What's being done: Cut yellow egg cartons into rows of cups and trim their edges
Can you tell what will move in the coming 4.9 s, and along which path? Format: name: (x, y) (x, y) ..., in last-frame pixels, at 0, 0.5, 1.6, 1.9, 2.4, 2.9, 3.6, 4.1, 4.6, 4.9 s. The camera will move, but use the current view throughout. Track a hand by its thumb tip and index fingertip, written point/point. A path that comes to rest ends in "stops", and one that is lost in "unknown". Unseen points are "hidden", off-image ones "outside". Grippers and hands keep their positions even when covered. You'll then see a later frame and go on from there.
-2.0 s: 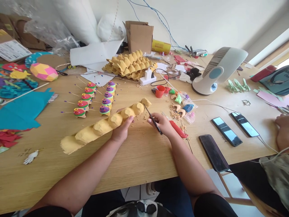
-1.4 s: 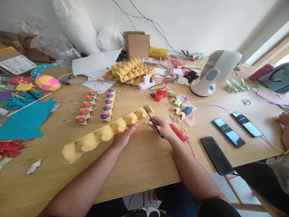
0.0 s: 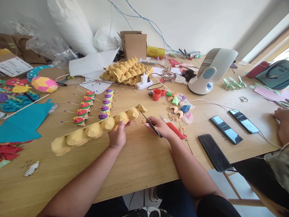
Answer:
yellow egg carton strip: (98, 129) (97, 133) (97, 131) (96, 129) (96, 128) (101, 125) (103, 123) (102, 123) (102, 124) (106, 123)
black-handled scissors: (151, 124) (151, 124) (150, 124) (150, 124) (150, 123) (150, 123) (150, 124) (151, 124) (153, 119) (156, 115)
left hand: (123, 120)/(124, 116) (127, 123)/(127, 119) (127, 124)/(128, 122) (125, 124)/(128, 121) (123, 124)/(124, 118) (121, 123)/(123, 121) (123, 123)/(126, 123) (123, 124)/(125, 123) (123, 124)/(125, 122) (127, 126)/(128, 124)
right hand: (144, 126)/(147, 126) (143, 126)/(146, 126) (142, 124)/(146, 122) (143, 125)/(149, 125) (144, 126)/(149, 126) (144, 127)/(147, 125) (143, 128)/(147, 125) (143, 127)/(148, 123) (146, 121)/(152, 121) (148, 119)/(151, 118)

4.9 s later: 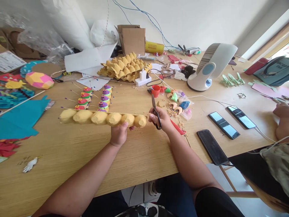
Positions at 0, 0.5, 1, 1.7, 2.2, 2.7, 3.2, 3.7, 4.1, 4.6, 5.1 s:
yellow egg carton strip: (105, 118) (122, 114) (134, 100) (135, 107) (129, 105) (126, 105) (125, 105) (125, 105) (127, 105) stops
black-handled scissors: (155, 111) (156, 112) (157, 111) (150, 116) (146, 118) (144, 119) (144, 120) (144, 120) (147, 118) (145, 119) (144, 117)
left hand: (126, 121)/(127, 119) (135, 123)/(140, 124) (136, 121)/(138, 111) (136, 120)/(140, 115) (127, 113)/(132, 108) (126, 112)/(129, 110) stops
right hand: (148, 115)/(150, 113) (148, 118)/(150, 114) (149, 113)/(151, 109) (141, 119)/(145, 116) (141, 121)/(144, 116) (141, 123)/(143, 117) (139, 123)/(144, 121) (138, 123)/(145, 121) (140, 119)/(146, 120) (140, 123)/(144, 117) (141, 121)/(143, 115)

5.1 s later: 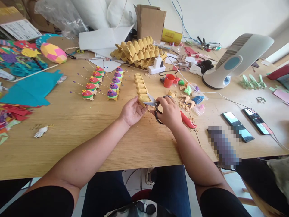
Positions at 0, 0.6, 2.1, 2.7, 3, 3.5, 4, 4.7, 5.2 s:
yellow egg carton strip: (141, 89) (141, 89) (143, 90) (141, 84) (139, 84) (139, 83) (138, 85) (141, 86) (141, 86)
left hand: (138, 96)/(143, 93) (138, 96)/(142, 92) (141, 98)/(145, 94) (144, 99)/(146, 94) (142, 98)/(144, 93) stops
right hand: (152, 109)/(155, 102) (153, 108)/(156, 101) (157, 106)/(160, 102) (153, 116)/(157, 109) (152, 117)/(156, 110) (151, 117)/(156, 111) (149, 113)/(156, 110) (152, 110)/(156, 109) (156, 111)/(155, 105)

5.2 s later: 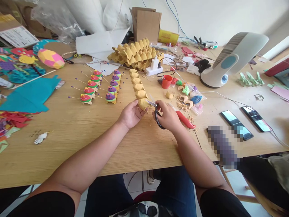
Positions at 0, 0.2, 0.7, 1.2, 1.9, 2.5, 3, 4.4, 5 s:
right hand: (154, 113)/(153, 106) (154, 113)/(153, 107) (153, 112)/(155, 108) (155, 109)/(157, 104) (149, 115)/(153, 110) (148, 114)/(153, 113) (148, 113)/(154, 112) (154, 112)/(155, 107) (158, 110)/(157, 108)

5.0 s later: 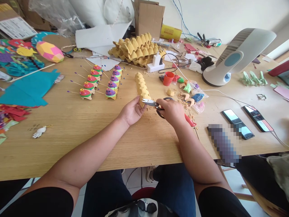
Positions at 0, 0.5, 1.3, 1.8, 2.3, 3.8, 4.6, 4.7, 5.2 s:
yellow egg carton strip: (142, 89) (144, 91) (149, 93) (146, 90) (139, 83) (115, 71) stops
black-handled scissors: (156, 105) (160, 103) (168, 100) (161, 105) (160, 101) (152, 105) stops
left hand: (139, 96)/(143, 93) (141, 97)/(145, 93) (148, 101)/(151, 96) (146, 99)/(151, 100) (145, 98)/(149, 97) (139, 96)/(137, 92) (140, 96)/(138, 92) (140, 97)/(139, 92) (142, 98)/(141, 93)
right hand: (159, 107)/(158, 105) (154, 106)/(158, 102) (159, 101)/(163, 98) (150, 109)/(155, 103) (152, 105)/(158, 100) (147, 112)/(150, 102) (146, 113)/(149, 103) (146, 113)/(150, 104) (146, 112)/(152, 106)

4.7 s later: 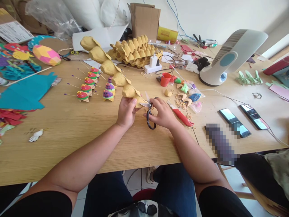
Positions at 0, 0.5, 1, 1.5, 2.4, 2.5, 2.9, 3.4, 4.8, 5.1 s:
yellow egg carton strip: (112, 72) (113, 72) (115, 73) (115, 74) (115, 75) (116, 75) (115, 75) (114, 74) (101, 89) (101, 92)
black-handled scissors: (149, 107) (151, 107) (151, 107) (151, 106) (152, 105) (152, 105) (152, 105) (158, 101) (150, 105) (151, 104)
left hand: (137, 98)/(136, 93) (138, 99)/(138, 94) (137, 99)/(138, 94) (134, 98)/(136, 95) (135, 97)/(136, 94) (135, 97)/(136, 94) (135, 97)/(136, 93) (136, 98)/(135, 94) (142, 102)/(139, 95) (143, 103)/(139, 97)
right hand: (144, 113)/(147, 105) (143, 113)/(149, 107) (143, 113)/(149, 107) (145, 112)/(149, 105) (146, 110)/(149, 103) (146, 110)/(149, 103) (146, 108)/(150, 104) (150, 103)/(155, 102) (143, 111)/(149, 107) (144, 110)/(150, 106)

